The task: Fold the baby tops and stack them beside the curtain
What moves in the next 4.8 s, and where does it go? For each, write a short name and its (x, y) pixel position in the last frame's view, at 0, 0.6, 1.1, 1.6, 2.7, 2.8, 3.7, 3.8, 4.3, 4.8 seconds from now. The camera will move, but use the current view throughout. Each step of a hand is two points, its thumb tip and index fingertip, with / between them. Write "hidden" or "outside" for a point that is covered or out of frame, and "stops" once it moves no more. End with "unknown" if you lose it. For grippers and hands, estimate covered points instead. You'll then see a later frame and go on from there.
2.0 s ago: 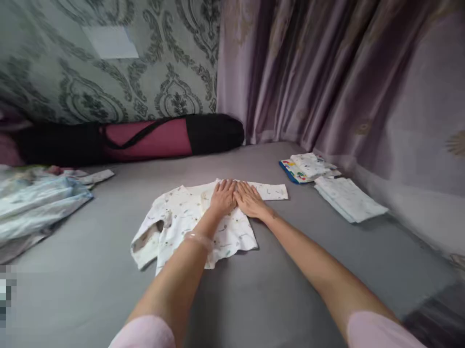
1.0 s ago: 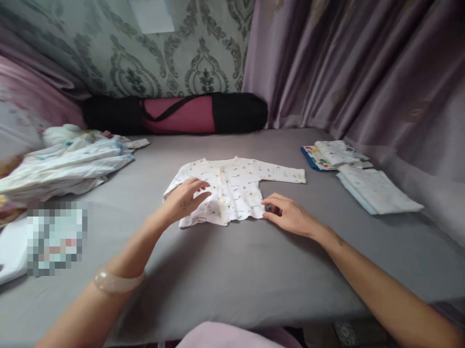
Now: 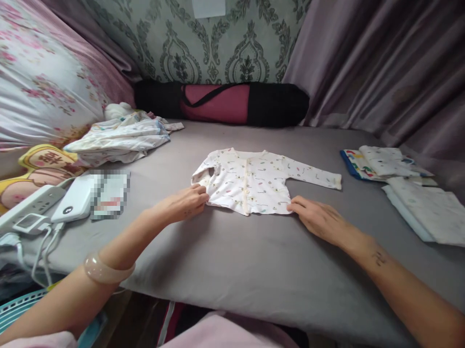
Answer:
left hand: (203, 203)/(204, 208) (247, 216)/(240, 211) (251, 214)/(242, 213) (254, 216)/(258, 218) (178, 168)/(187, 165) (174, 174)/(182, 171) (172, 152)/(169, 152) (174, 154)/(170, 153) (166, 157)/(167, 156) (219, 159)/(216, 153)
right hand: (302, 212)/(290, 215) (252, 201)/(251, 206) (256, 194)/(254, 199) (255, 196)/(252, 202) (219, 164)/(222, 155) (218, 165)/(223, 157) (215, 157)/(223, 149) (215, 157)/(223, 149) (215, 158)/(218, 150) (218, 158)/(218, 149)

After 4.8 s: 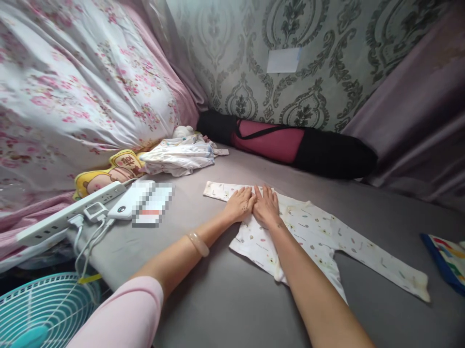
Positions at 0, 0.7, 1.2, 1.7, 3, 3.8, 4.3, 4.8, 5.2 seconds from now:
white patterned baby top: (288, 235) (286, 234) (286, 234) (287, 233) (284, 234) (284, 234) (285, 236) (302, 244) (303, 244)
left hand: (256, 198)/(254, 190) (221, 190)/(220, 179) (238, 233)/(232, 237) (234, 240)/(226, 250) (264, 282)/(281, 280) (311, 268)/(314, 272) (320, 232)/(333, 223) (329, 237)/(330, 218) (336, 245)/(335, 220)
right hand: (254, 196)/(256, 185) (252, 194)/(256, 185) (248, 206)/(250, 196) (243, 207)/(250, 195) (290, 270)/(284, 243) (409, 272)/(411, 269) (414, 274)/(412, 276) (442, 242)/(452, 248) (399, 216)/(409, 220)

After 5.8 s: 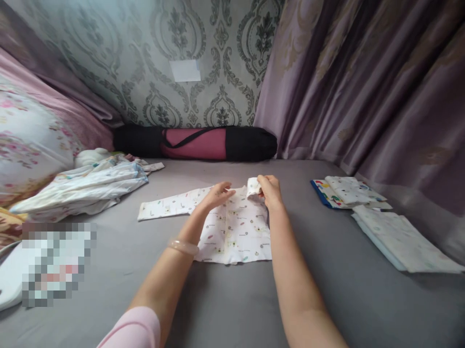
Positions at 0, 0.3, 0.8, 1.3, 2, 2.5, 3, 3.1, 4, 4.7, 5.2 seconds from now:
left hand: (235, 191)/(234, 186) (212, 194)/(212, 190) (218, 196)/(215, 188) (213, 196)/(217, 191) (213, 199)/(217, 197) (213, 199)/(216, 197) (212, 197)/(215, 194) (214, 197)/(218, 190) (211, 212)/(224, 198) (147, 206)/(142, 209) (152, 212)/(147, 211)
right hand: (257, 178)/(258, 178) (236, 185)/(239, 183) (248, 184)/(244, 183) (261, 184)/(256, 183) (225, 199)/(234, 191) (243, 196)/(252, 190) (246, 196)/(252, 189) (235, 198)/(239, 188) (245, 197)/(256, 190) (209, 207)/(213, 195) (201, 205)/(202, 194)

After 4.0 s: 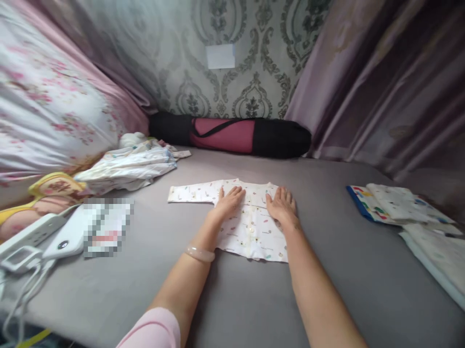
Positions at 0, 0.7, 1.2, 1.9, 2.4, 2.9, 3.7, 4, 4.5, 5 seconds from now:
left hand: (233, 205)/(246, 193) (175, 190)/(171, 193) (178, 197)/(175, 196) (179, 174)/(176, 173) (212, 164)/(213, 161) unknown
right hand: (269, 194)/(280, 189) (233, 199)/(237, 188) (225, 196)/(226, 187) (218, 193)/(221, 181) unknown

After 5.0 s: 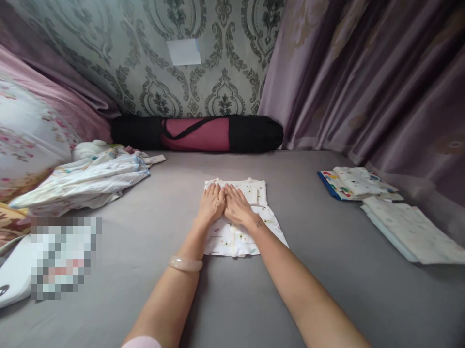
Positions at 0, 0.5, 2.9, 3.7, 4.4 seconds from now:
white patterned baby top: (237, 217) (237, 217) (235, 218) (235, 219) (236, 200)
right hand: (224, 203)/(224, 188) (239, 195)/(244, 184) (291, 253)/(276, 251) (286, 237)/(276, 235) (280, 200)/(274, 197)

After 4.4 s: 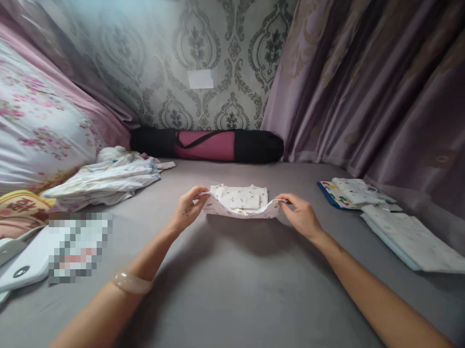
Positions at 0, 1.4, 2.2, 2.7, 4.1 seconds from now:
left hand: (209, 196)/(209, 195) (215, 199)/(209, 206) (209, 202)/(205, 203) (209, 205)/(205, 197) (205, 220)/(210, 222)
right hand: (281, 202)/(275, 200) (268, 196)/(269, 203) (275, 198)/(273, 204) (270, 209)/(271, 199) (275, 226)/(265, 220)

